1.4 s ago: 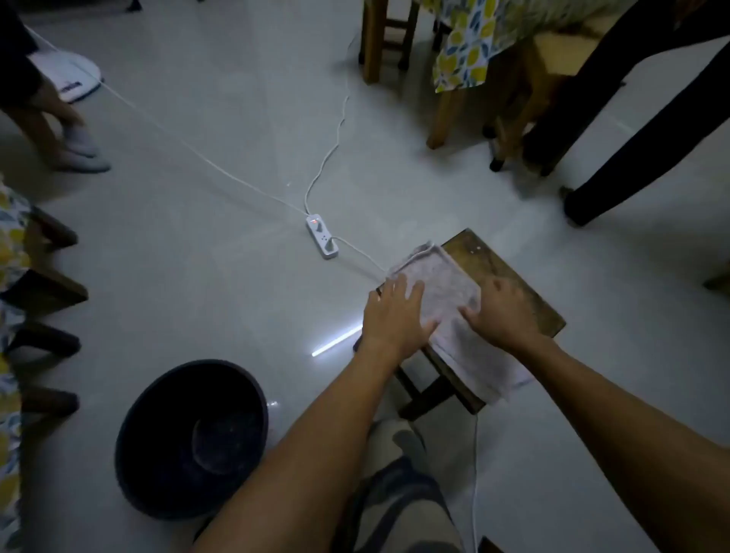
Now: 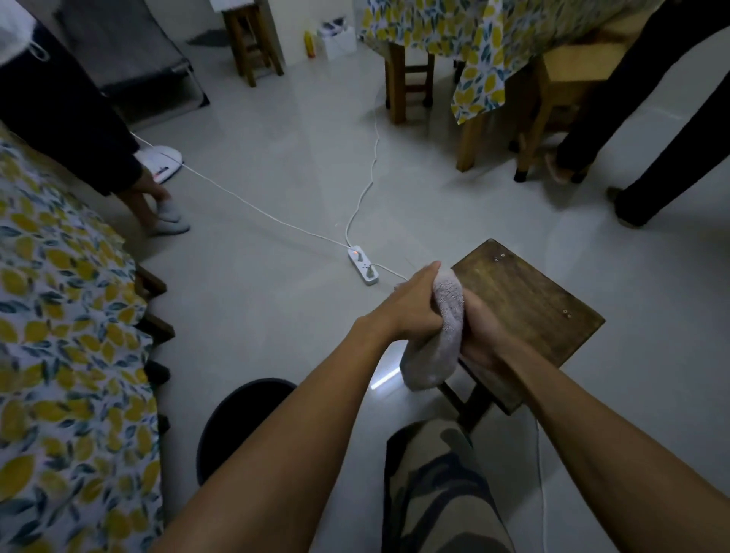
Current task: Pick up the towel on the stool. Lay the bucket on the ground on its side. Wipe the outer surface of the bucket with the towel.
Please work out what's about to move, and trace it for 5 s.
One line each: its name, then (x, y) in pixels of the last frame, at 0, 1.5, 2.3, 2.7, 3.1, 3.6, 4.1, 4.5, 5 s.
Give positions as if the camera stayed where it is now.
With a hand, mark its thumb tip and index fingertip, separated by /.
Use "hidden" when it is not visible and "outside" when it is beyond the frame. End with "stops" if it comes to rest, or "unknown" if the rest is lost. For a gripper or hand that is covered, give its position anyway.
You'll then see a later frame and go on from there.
pale pink towel: (438, 331) (333, 405) (330, 394) (327, 403) (325, 405) (292, 390) (298, 396) (286, 398) (296, 398)
black plastic bucket: (251, 439) (246, 429) (273, 413) (268, 411) stops
left hand: (450, 318)/(440, 269) (294, 400)/(290, 381) (249, 414)/(244, 392) (267, 439)/(242, 395) (273, 443)/(251, 384) stops
right hand: (436, 277)/(418, 292) (348, 362)/(336, 364) (333, 362)/(323, 369) (328, 371)/(317, 381) (318, 370)/(321, 378) (276, 416)/(287, 390) (288, 398)/(297, 368) (272, 410)/(273, 385) (280, 427)/(281, 404)

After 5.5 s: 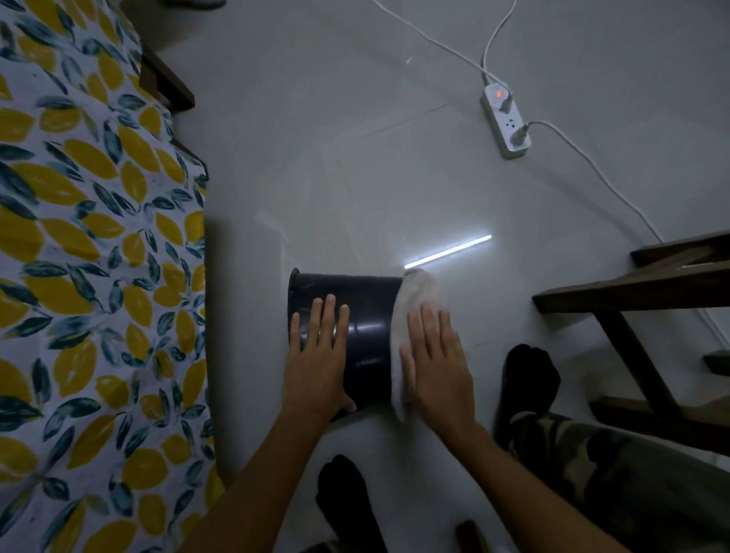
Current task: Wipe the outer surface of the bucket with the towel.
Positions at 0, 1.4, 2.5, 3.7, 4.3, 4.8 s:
pale pink towel: (413, 333) (417, 360) (390, 366) (425, 380) (446, 345) (402, 356)
black plastic bucket: (359, 340) (361, 369) (367, 370) (363, 370) (372, 356) (375, 371)
left hand: (362, 402)/(338, 304) (388, 390)/(322, 305) (396, 415)/(334, 334) (391, 422)/(324, 335) (382, 374)/(335, 339) (402, 411)/(329, 322)
right hand: (407, 351)/(421, 314) (401, 364)/(408, 327) (346, 353)/(341, 319) (437, 307)/(434, 310) (454, 326)/(453, 297) (359, 357)/(350, 326)

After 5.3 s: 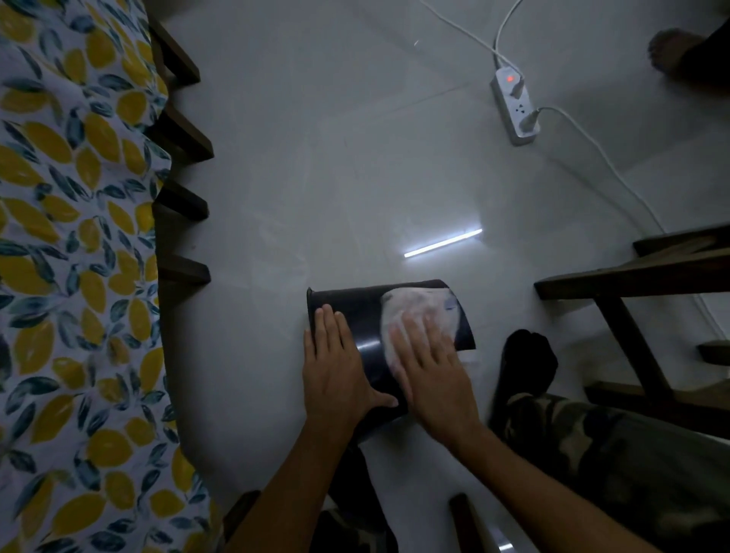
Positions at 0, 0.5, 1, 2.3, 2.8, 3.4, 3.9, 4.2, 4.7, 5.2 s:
pale pink towel: (420, 328) (420, 347) (422, 312) (429, 318) (403, 321) (392, 325) (408, 319) (401, 330) (432, 312) (424, 311)
black plastic bucket: (382, 348) (375, 352) (364, 302) (373, 336) (367, 331) (375, 335) (378, 334) (379, 334) (370, 331) (362, 328)
left hand: (406, 395)/(336, 310) (406, 404)/(337, 317) (381, 367)/(336, 297) (393, 387)/(326, 299) (392, 375)/(317, 297) (407, 377)/(328, 317) (408, 402)/(333, 330) (410, 397)/(334, 320) (397, 381)/(326, 299) (365, 337)/(310, 301)
right hand: (398, 361)/(402, 325) (384, 293)/(384, 283) (434, 265)/(436, 265) (409, 336)/(421, 298) (371, 277)/(375, 264) (339, 298)/(339, 290) (384, 339)/(382, 300) (357, 298)/(355, 282) (396, 314)/(422, 276) (394, 302)/(413, 270)

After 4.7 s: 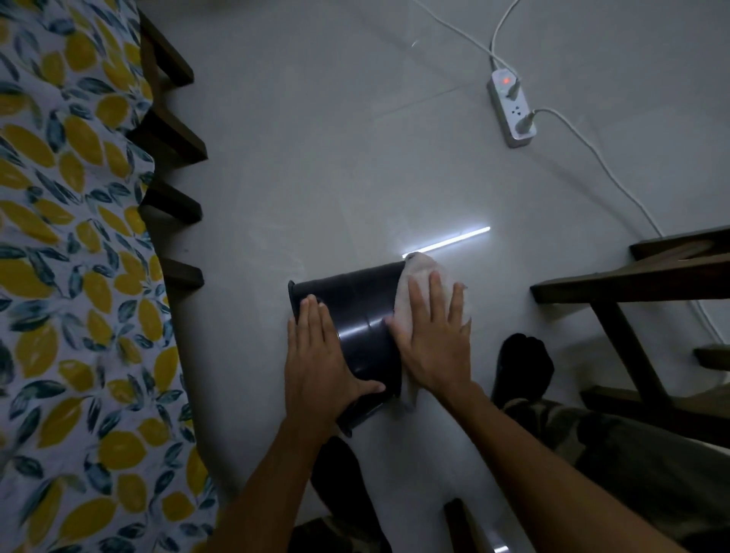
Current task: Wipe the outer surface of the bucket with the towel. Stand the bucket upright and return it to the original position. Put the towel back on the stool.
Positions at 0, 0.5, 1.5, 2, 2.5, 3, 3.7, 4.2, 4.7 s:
pale pink towel: (427, 317) (419, 316) (428, 344) (448, 328) (483, 339) (445, 443) outside outside outside
black plastic bucket: (365, 335) (357, 332) (320, 331) (342, 331) stops
left hand: (391, 387)/(319, 304) (359, 343)/(304, 306) (434, 362)/(413, 316) (429, 322)/(428, 270) (487, 346)/(451, 373) (250, 439)/(248, 430) outside outside outside
right hand: (390, 319)/(417, 280) (388, 307)/(407, 274) (439, 296)/(423, 309) (442, 308)/(441, 320) (491, 330)/(476, 306) (538, 373)/(540, 356) outside outside outside

